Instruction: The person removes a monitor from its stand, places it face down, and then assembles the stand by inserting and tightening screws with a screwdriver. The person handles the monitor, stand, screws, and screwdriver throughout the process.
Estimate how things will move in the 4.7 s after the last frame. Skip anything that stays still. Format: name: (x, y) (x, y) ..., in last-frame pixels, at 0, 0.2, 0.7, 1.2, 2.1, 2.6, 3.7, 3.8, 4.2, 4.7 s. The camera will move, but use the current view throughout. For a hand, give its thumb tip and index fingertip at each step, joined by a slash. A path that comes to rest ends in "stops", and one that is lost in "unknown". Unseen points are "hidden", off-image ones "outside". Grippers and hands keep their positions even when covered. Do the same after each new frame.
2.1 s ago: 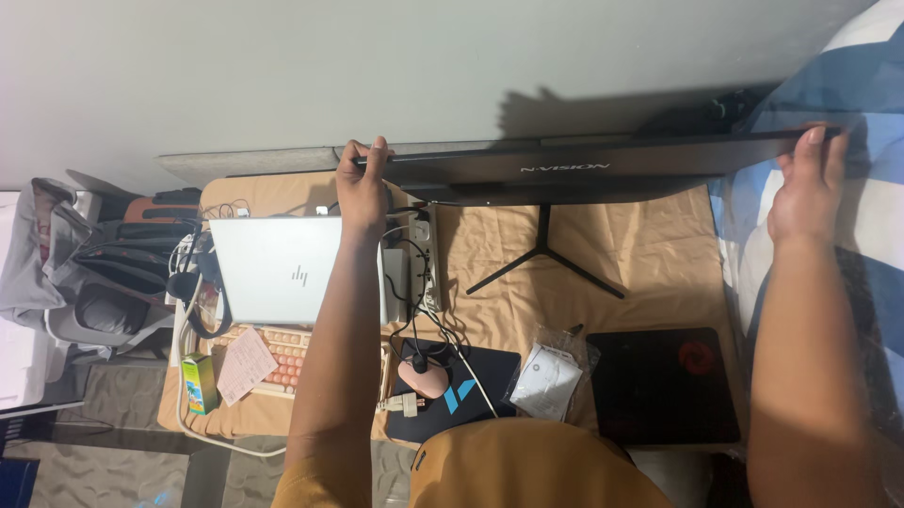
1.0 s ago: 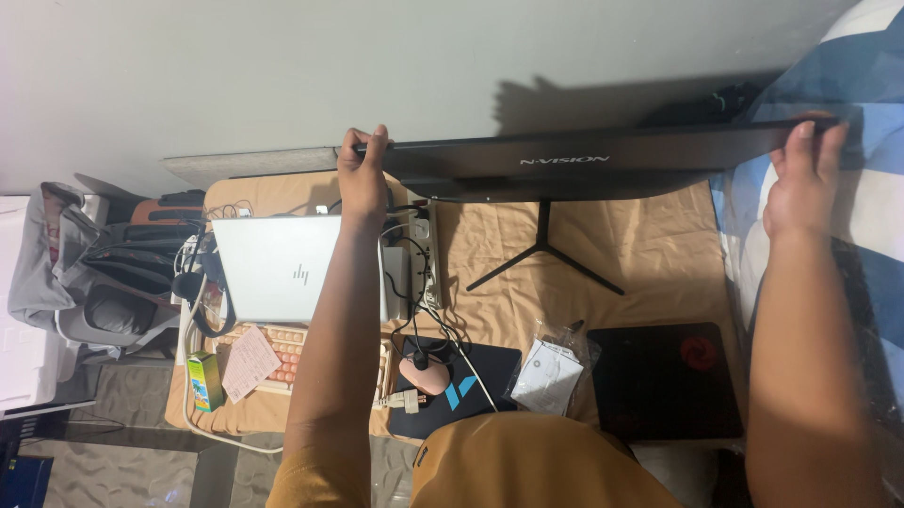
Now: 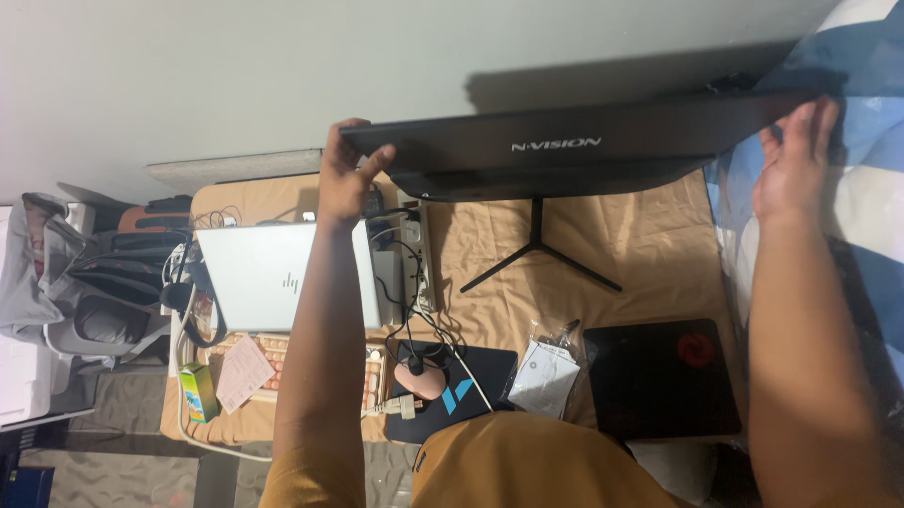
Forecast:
black N-Vision monitor with stand: (565, 152) (566, 155) (577, 149) (569, 184) (475, 313) (505, 359) (531, 325) (537, 317) (555, 304) (571, 305)
left hand: (390, 151)/(370, 132) (395, 153)/(388, 155) (386, 145)/(379, 132) (366, 170)/(358, 160) (295, 354)/(296, 325) (343, 402)/(345, 378) (440, 448)/(435, 434) (455, 446)/(452, 434) (507, 449)/(501, 438) (547, 457)/(541, 450)
right hand: (811, 113)/(826, 94) (798, 118)/(823, 110) (840, 58)/(875, 49) (779, 22)/(802, 26) (570, 175)/(602, 162) (573, 234)/(594, 208) (503, 204)/(495, 174) (503, 202)/(493, 173) (504, 203)/(486, 178) (502, 210)/(482, 189)

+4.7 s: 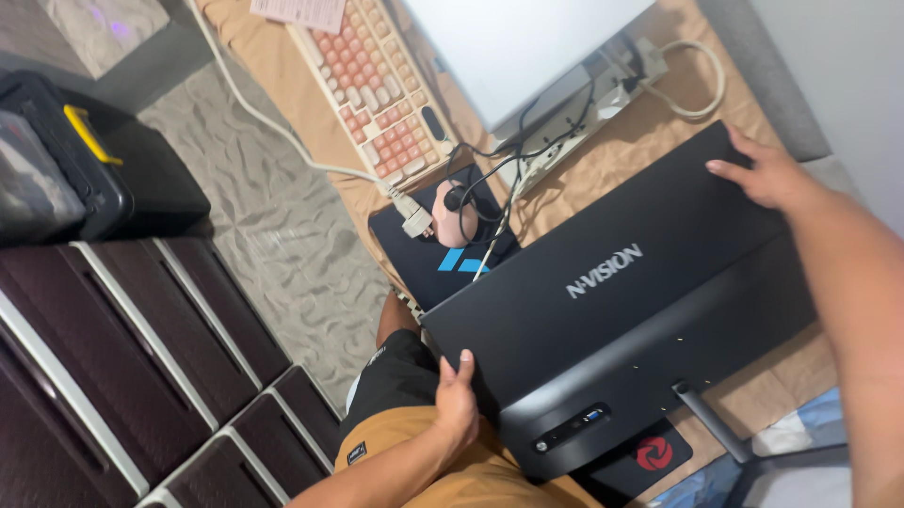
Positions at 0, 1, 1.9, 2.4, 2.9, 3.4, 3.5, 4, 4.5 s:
black N-Vision monitor with stand: (630, 308) (643, 305) (653, 289) (664, 252) (698, 251) (720, 270) (725, 286) (760, 370) (764, 388)
left hand: (464, 351)/(462, 336) (479, 359)/(478, 353) (489, 335)/(491, 332) (500, 295)/(495, 312) (525, 269)/(517, 282) (547, 283)/(544, 288) (554, 291)/(549, 295) (615, 352)/(612, 349) (631, 356)/(626, 363)
right hand: (712, 167)/(729, 121) (714, 154)/(732, 108) (744, 164)/(769, 130) (861, 242)/(871, 201) outside (577, 394)/(615, 385) (577, 382)/(616, 374) (573, 371)/(610, 356) (608, 341)/(650, 334)

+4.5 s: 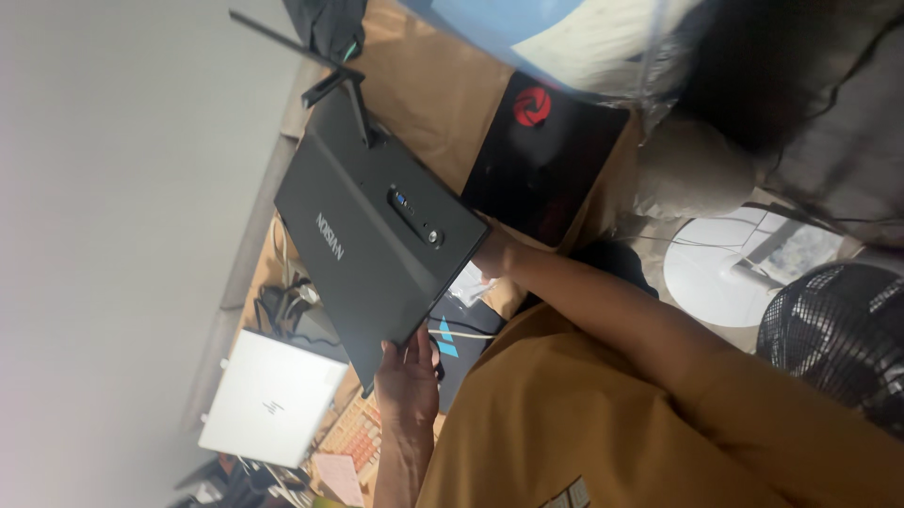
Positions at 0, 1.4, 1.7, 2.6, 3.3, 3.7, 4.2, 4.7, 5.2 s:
black N-Vision monitor with stand: (370, 229) (368, 245) (398, 243) (416, 233) (401, 246) (401, 241) (410, 235) (411, 237) (400, 248)
clear plastic bag with white papers: (470, 285) (470, 285) (522, 194) (532, 207) (585, 227) (600, 238) (591, 269) (469, 312) (441, 305)
left hand: (383, 341)/(401, 327) (393, 357)/(409, 340) (430, 359)/(446, 347) (485, 344)/(511, 338) (490, 341)/(516, 329) (485, 345)/(516, 329) (491, 342)/(515, 334) (487, 350)/(504, 344) (494, 343)/(512, 337)
right hand: (466, 260)/(444, 232) (460, 242)/(457, 232) (511, 136)/(512, 128) (572, 203)/(580, 161) (636, 208)/(644, 183) (662, 220)/(661, 192) (653, 231)/(636, 219) (512, 227)/(485, 172) (481, 217)/(480, 206)

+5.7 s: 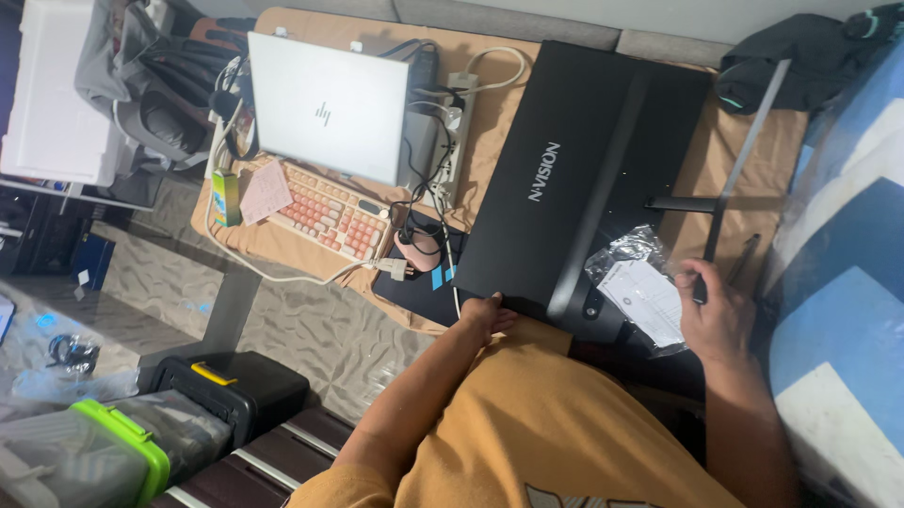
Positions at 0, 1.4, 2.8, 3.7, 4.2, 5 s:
black N-Vision monitor with stand: (585, 186) (580, 185) (597, 171) stops
clear plastic bag with white papers: (640, 292) (637, 298) (593, 298) (515, 255) (449, 251) (435, 304)
left hand: (499, 293)/(506, 306) (502, 292)/(503, 310) (541, 318)/(534, 296) (487, 261)/(496, 257) (409, 269)/(402, 260) (419, 317)/(422, 301)
right hand: (678, 275)/(685, 264) (677, 277)/(684, 262) (624, 307)/(634, 307) (579, 273)/(590, 265) (531, 268)/(535, 277) (489, 306)/(470, 302)

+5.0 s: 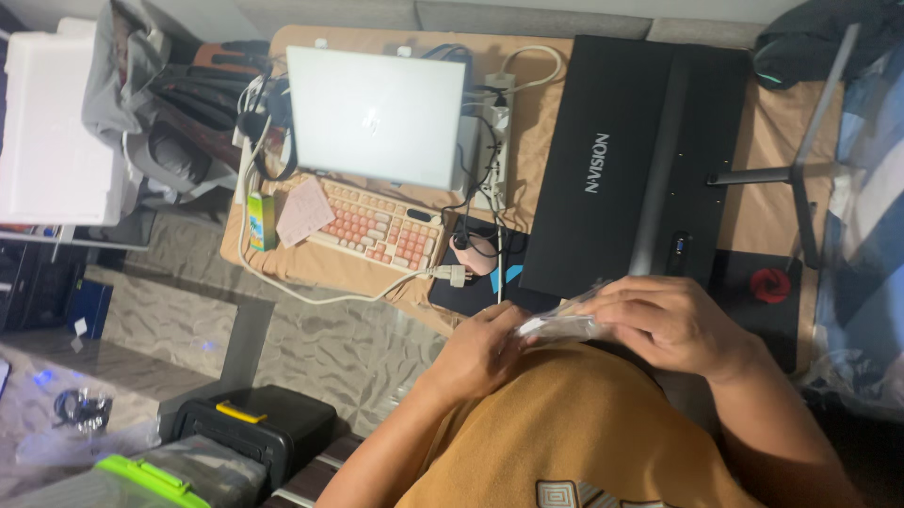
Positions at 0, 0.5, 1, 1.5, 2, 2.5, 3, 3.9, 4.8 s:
clear plastic bag with white papers: (565, 325) (555, 337) (564, 331) (543, 307) (398, 231) (397, 209) stops
small metal screwdriver: hidden hidden hidden (612, 317) (670, 290) (769, 265) (746, 138) (724, 164) (726, 160)
left hand: (528, 339)/(529, 322) (532, 345)/(513, 316) (553, 356)/(533, 332) (503, 321)/(511, 308) (400, 253)/(396, 256) (398, 244)/(378, 268) (648, 214)/(643, 211) (701, 164)/(707, 152) (717, 169)/(721, 159)
right hand: (613, 320)/(598, 319) (570, 337)/(554, 327) (580, 342)/(541, 322) (621, 331)/(620, 316) (683, 291)/(693, 286) (777, 275)/(783, 258) (732, 145)/(740, 135) (734, 164)/(730, 164) (713, 165)/(735, 157)

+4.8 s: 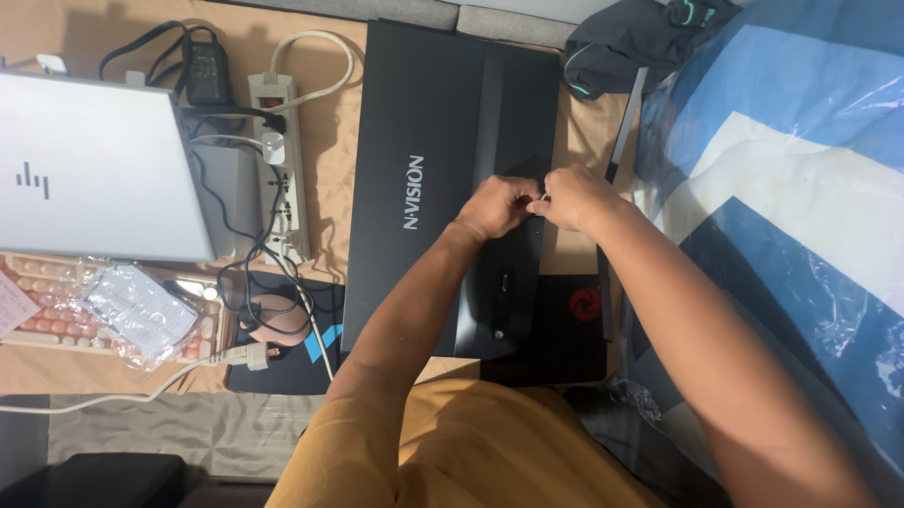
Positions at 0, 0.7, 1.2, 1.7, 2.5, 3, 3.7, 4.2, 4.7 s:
small metal screwdriver: (541, 200) (541, 204) (536, 199) (533, 189) (528, 196) (535, 189) (558, 194) (553, 200) (529, 200)
left hand: (534, 208)/(537, 198) (532, 207)/(542, 198) (536, 209)/(536, 200) (542, 210)/(537, 191) (537, 207)/(540, 191) (531, 206)/(541, 193) (514, 191)/(523, 177) (512, 198)/(518, 188) (528, 209)/(533, 198)
right hand: (529, 208)/(550, 194) (538, 215)/(538, 199) (539, 187)/(565, 200) (533, 196)/(547, 200) (536, 203)/(535, 200) (525, 200)/(540, 179) (551, 201)/(556, 189) (548, 205)/(552, 195) (538, 208)/(518, 189)

